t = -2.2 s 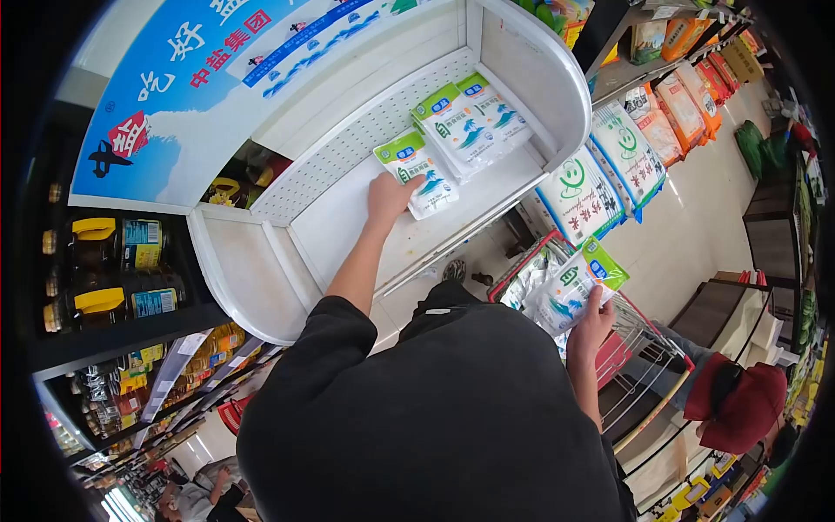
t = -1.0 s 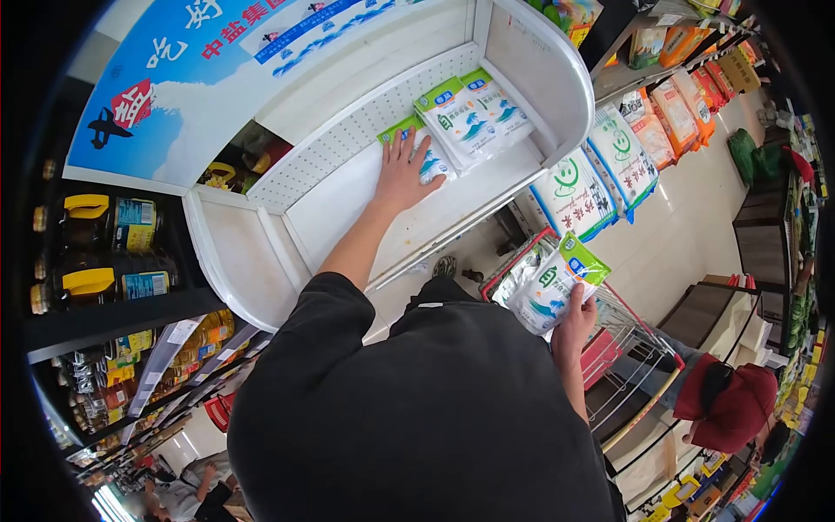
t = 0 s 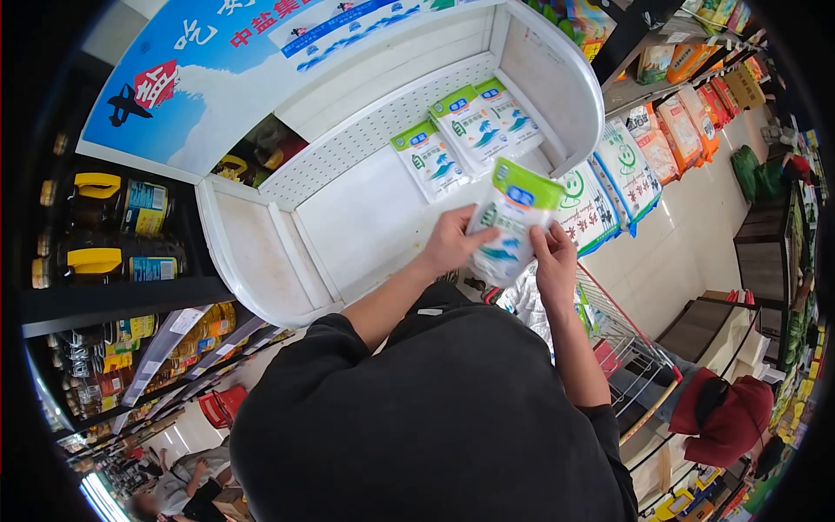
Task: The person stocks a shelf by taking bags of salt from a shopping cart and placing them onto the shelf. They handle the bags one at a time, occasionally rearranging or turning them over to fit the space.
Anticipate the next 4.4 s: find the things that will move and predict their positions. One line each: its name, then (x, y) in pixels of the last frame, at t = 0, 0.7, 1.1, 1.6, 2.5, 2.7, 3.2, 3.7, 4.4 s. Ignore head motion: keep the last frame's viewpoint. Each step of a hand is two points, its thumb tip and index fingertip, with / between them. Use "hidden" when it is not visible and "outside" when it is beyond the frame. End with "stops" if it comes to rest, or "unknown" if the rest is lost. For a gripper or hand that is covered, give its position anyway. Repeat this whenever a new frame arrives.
white and green salt bag: (511, 223) (429, 161) stops
white and green salt bag: hidden hidden hidden hidden hidden hidden (556, 338) (577, 301) (509, 253)
left hand: (496, 233)/(500, 221) (432, 167)/(409, 177) (472, 171)/(441, 127) (476, 182)/(440, 131) (502, 170)/(503, 122) (528, 205)/(541, 164) (513, 306)/(526, 292) (567, 305)/(561, 295) (506, 267)/(498, 253)
right hand: (538, 228)/(532, 218) (558, 300)/(552, 296) (553, 295)/(548, 291) (550, 296)/(544, 292) (562, 328)/(556, 328) (558, 343)/(555, 345) (568, 334)/(565, 338) (574, 323)/(563, 324) (567, 320)/(570, 321)

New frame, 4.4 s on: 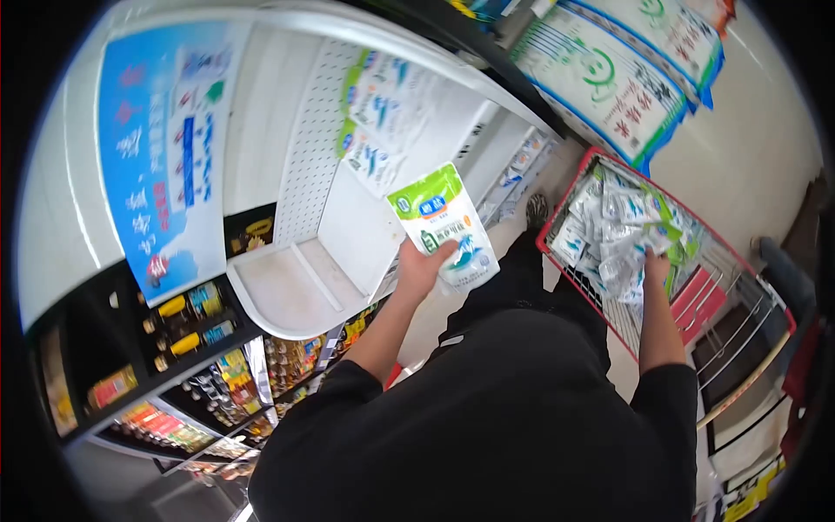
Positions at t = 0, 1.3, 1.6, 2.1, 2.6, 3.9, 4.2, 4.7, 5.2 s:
white and green salt bag: (444, 228) (297, 202) hidden hidden hidden hidden hidden hidden hidden
white and green salt bag: (642, 254) (445, 227) (362, 152) (366, 147) (359, 149) stops
left hand: (452, 243)/(445, 227) (382, 266)/(387, 224) (331, 168)/(333, 157) (337, 167)/(320, 166) (388, 171)/(342, 144) (407, 116)/(367, 84) (416, 99)/(370, 75) (385, 148)/(336, 127) (388, 113)/(344, 92)
right hand: (647, 246)/(654, 245) (429, 270)/(432, 248) (486, 267)/(493, 255) (507, 274)/(515, 263) (498, 271)/(504, 260) (515, 274)/(520, 264) (509, 274)/(512, 265) stops

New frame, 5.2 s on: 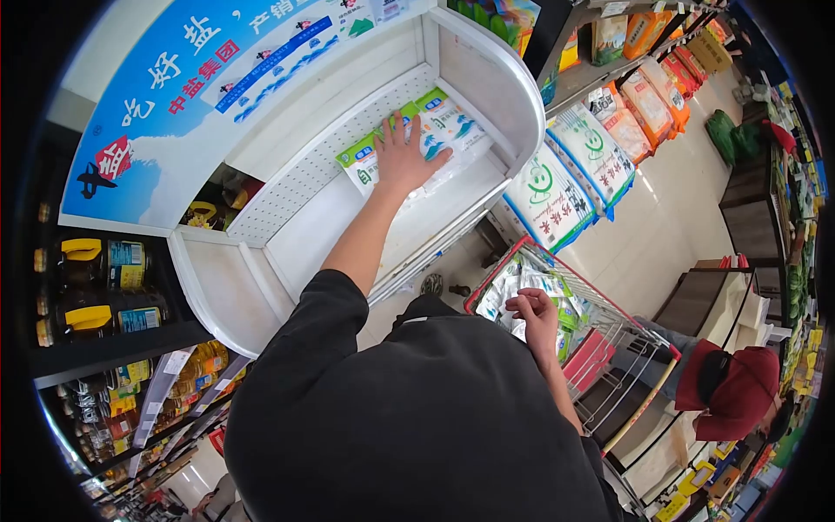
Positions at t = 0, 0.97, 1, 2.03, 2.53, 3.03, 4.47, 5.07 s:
white and green salt bag: hidden hidden hidden hidden hidden (552, 342) (517, 280) (467, 195)
left hand: (448, 155)/(413, 117) (433, 188)/(398, 147) (433, 189)/(399, 147) (485, 184)/(481, 160) (480, 228)/(487, 190) (490, 226)/(505, 197) (515, 292)/(510, 276) (458, 189)/(456, 179)
right hand: (521, 297)/(519, 293) (515, 298)/(514, 295) (515, 298)/(514, 295) (531, 307)/(530, 304) (540, 322)/(538, 321) (539, 349)/(541, 353) (537, 342)/(536, 347) (540, 340)/(540, 338)

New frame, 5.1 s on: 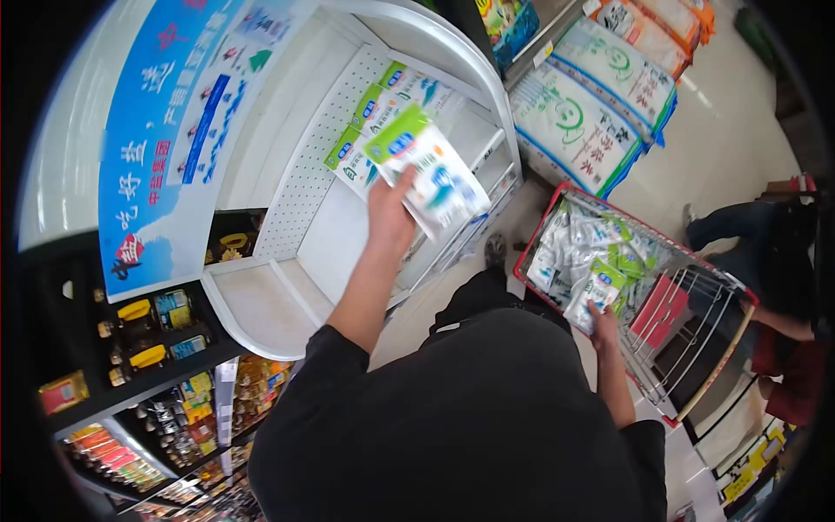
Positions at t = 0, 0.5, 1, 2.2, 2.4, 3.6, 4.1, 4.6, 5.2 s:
white and green salt bag: (427, 171) (406, 98) (416, 91) stops
white and green salt bag: (594, 295) (593, 282) (582, 281) (401, 130) (386, 127) stops
left hand: (412, 168)/(415, 156) (390, 112)/(371, 110) (441, 100)/(387, 70) (382, 150)/(389, 141) (369, 128)/(371, 128) (428, 116)/(378, 85) (420, 130)/(371, 94) (438, 177)/(413, 142) (485, 214)/(493, 197)
right hand: (590, 302)/(591, 298) (580, 298)/(583, 290) (566, 298)/(572, 288) (545, 266)/(548, 265) (561, 274)/(562, 274) (538, 267)/(538, 266) (537, 265)/(538, 265) (593, 288)/(593, 292) (592, 294)/(596, 300)

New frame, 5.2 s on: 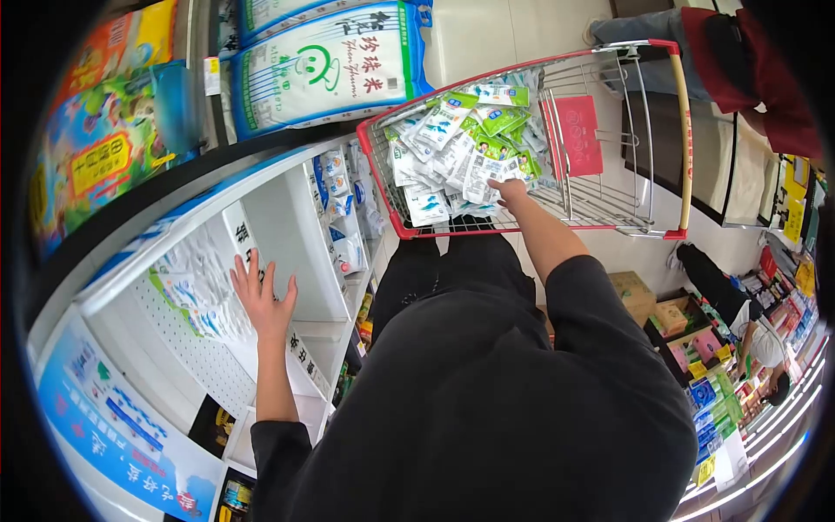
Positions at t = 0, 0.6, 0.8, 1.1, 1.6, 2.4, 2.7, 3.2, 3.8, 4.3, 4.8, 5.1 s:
white and green salt bag: (487, 171) (470, 164) (468, 162) (454, 179) (328, 320) (203, 336) stops
white and green salt bag: (500, 171) (493, 161) (493, 162) (469, 184) (351, 314) (336, 303) (336, 300) (305, 322) (239, 357) (159, 276) stops
left hand: (287, 278)/(274, 265) (284, 276)/(274, 269) (283, 277)/(274, 271) (281, 278)/(270, 271) (318, 348)/(300, 299) (197, 347)/(195, 354) (206, 325)/(179, 336) (202, 342)/(173, 349) (216, 387)/(204, 369) (155, 305)/(153, 302) (182, 275)/(150, 279) (168, 290)/(157, 284)
right hand: (487, 185)/(499, 182) (477, 170)/(484, 172) (476, 170)/(484, 169) (464, 191)/(463, 184) (343, 348)/(319, 303) (332, 332)/(327, 302) (331, 329)/(328, 301) (307, 354)/(295, 322) (275, 377)/(266, 354) (337, 322)/(331, 291) (350, 320)/(344, 292) (349, 321)/(343, 296)

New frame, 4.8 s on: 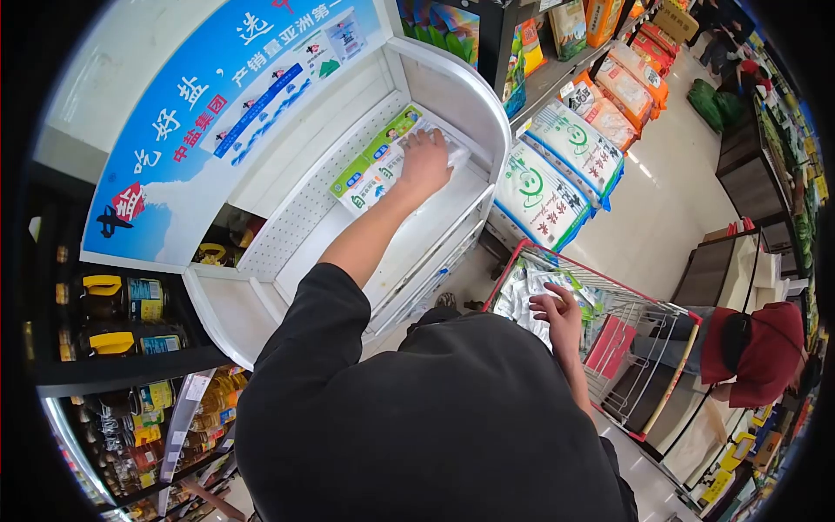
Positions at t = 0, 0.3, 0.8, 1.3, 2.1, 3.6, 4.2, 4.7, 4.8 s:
white and green salt bag: (425, 138) (430, 139) (503, 214) (566, 262) (582, 217) (429, 139) stops
left hand: (447, 165)/(431, 133) (439, 154)/(433, 142) (461, 190)/(473, 183) (529, 269)/(533, 263) (557, 253)/(563, 245) (425, 142)/(416, 149) (460, 149)/(421, 115) (454, 156)/(421, 114) unknown
right hand: (546, 297)/(545, 286) (542, 298)/(541, 287) (560, 275)/(544, 253) (587, 272)/(585, 268) (582, 283)/(584, 261) (546, 299)/(544, 288) (536, 299)/(536, 288) (534, 301)/(531, 302) (530, 303)/(529, 305)

